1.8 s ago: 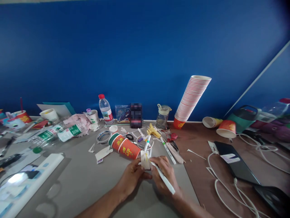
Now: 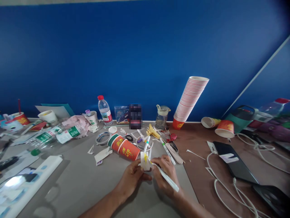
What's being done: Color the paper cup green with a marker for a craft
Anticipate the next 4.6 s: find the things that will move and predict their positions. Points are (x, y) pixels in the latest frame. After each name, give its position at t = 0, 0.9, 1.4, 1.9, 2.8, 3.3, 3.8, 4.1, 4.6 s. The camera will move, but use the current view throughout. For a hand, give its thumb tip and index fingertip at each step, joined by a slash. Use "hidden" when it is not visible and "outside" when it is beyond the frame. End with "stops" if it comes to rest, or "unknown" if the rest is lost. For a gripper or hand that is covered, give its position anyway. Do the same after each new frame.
right hand: (155, 166)/(151, 166) (155, 165)/(152, 168) (156, 165)/(153, 169) (155, 165)/(153, 169) (153, 167)/(151, 173) (156, 164)/(153, 170) (157, 163)/(153, 166) (155, 164)/(152, 165) (155, 163)/(151, 163)

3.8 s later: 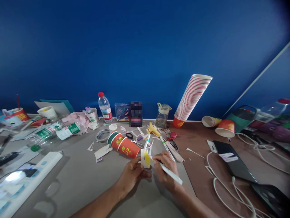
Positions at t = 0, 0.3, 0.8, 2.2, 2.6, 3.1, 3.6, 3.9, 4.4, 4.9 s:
white marker with yellow tip: (169, 173) (168, 173) (169, 173) (165, 174) (163, 177) (163, 174) (164, 174) (164, 173) (162, 176) (165, 172)
right hand: (157, 160)/(153, 164) (156, 161)/(152, 163) (155, 161)/(151, 161) (151, 164)/(147, 165) (149, 166)/(146, 170) (151, 165)/(148, 169) (152, 164)/(149, 165) (152, 164)/(148, 165) (151, 166)/(148, 171) (152, 164)/(149, 169)

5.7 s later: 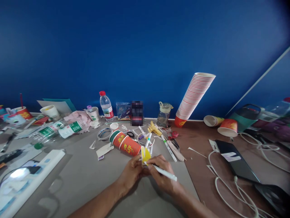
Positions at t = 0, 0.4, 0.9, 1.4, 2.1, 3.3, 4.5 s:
small paper cutout colored yellow: (145, 155) (146, 155) (147, 157) (147, 157) (147, 158) (147, 159) (157, 149)
white marker with yellow tip: (164, 172) (164, 171) (166, 170) (165, 172) (168, 169) (174, 163) (168, 152)
left hand: (149, 166)/(150, 158) (149, 165)/(150, 157) (150, 166)/(152, 158) (151, 167)/(153, 159) (150, 166)/(153, 158) (149, 166)/(149, 156) (118, 142)/(119, 137)
right hand: (150, 165)/(146, 167) (151, 164)/(147, 165) (152, 162)/(148, 162) (151, 163)/(147, 165) (154, 160)/(150, 161) (163, 150)/(159, 152) (163, 149)/(161, 142)

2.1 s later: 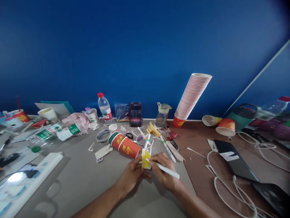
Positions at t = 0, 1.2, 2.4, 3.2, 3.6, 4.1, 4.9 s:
small paper cutout colored yellow: (146, 159) (146, 160) (156, 150) (158, 150) (158, 149) (159, 147) (150, 158)
white marker with yellow tip: (166, 170) (173, 163) (167, 153) (168, 154) (169, 153) (172, 153) (167, 162)
red paper cup with yellow characters: (129, 148) (129, 148) (129, 148) (132, 148) (138, 138) (142, 171) (147, 182)
left hand: (148, 167)/(151, 159) (147, 167)/(148, 157) (116, 144)/(118, 139) (120, 151)/(130, 137) (133, 147)/(134, 129) (134, 177)/(135, 150) (142, 163)/(141, 166)
right hand: (153, 161)/(148, 162) (162, 151)/(157, 153) (162, 150)/(160, 142) (163, 149)/(160, 141) (163, 149)/(161, 141) (165, 148)/(163, 140) (154, 155)/(152, 148)

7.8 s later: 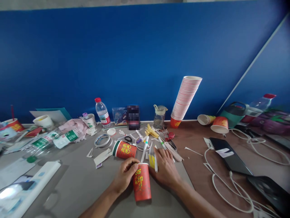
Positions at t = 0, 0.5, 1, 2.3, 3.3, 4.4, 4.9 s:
right hand: (150, 165)/(152, 149) (148, 170)/(150, 149) (154, 160)/(153, 147) (154, 142)/(153, 135) (153, 141)/(149, 136) (154, 138)/(150, 135) (156, 138)/(153, 133)

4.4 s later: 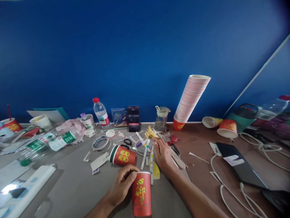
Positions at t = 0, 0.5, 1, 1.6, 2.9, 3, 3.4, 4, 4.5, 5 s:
bundle of yellow strips: (151, 133) (151, 133) (151, 133) (151, 133) (151, 133) (151, 133) (151, 133) (151, 133) (150, 134) (147, 126)
right hand: (155, 143)/(151, 139) (158, 142)/(154, 136) (158, 147)/(152, 146) (155, 146)/(150, 145) (155, 143)/(153, 146) (155, 144)/(153, 145) (165, 140)/(163, 135) (170, 146)/(168, 143) (157, 140)/(154, 134) (151, 131)/(150, 127)

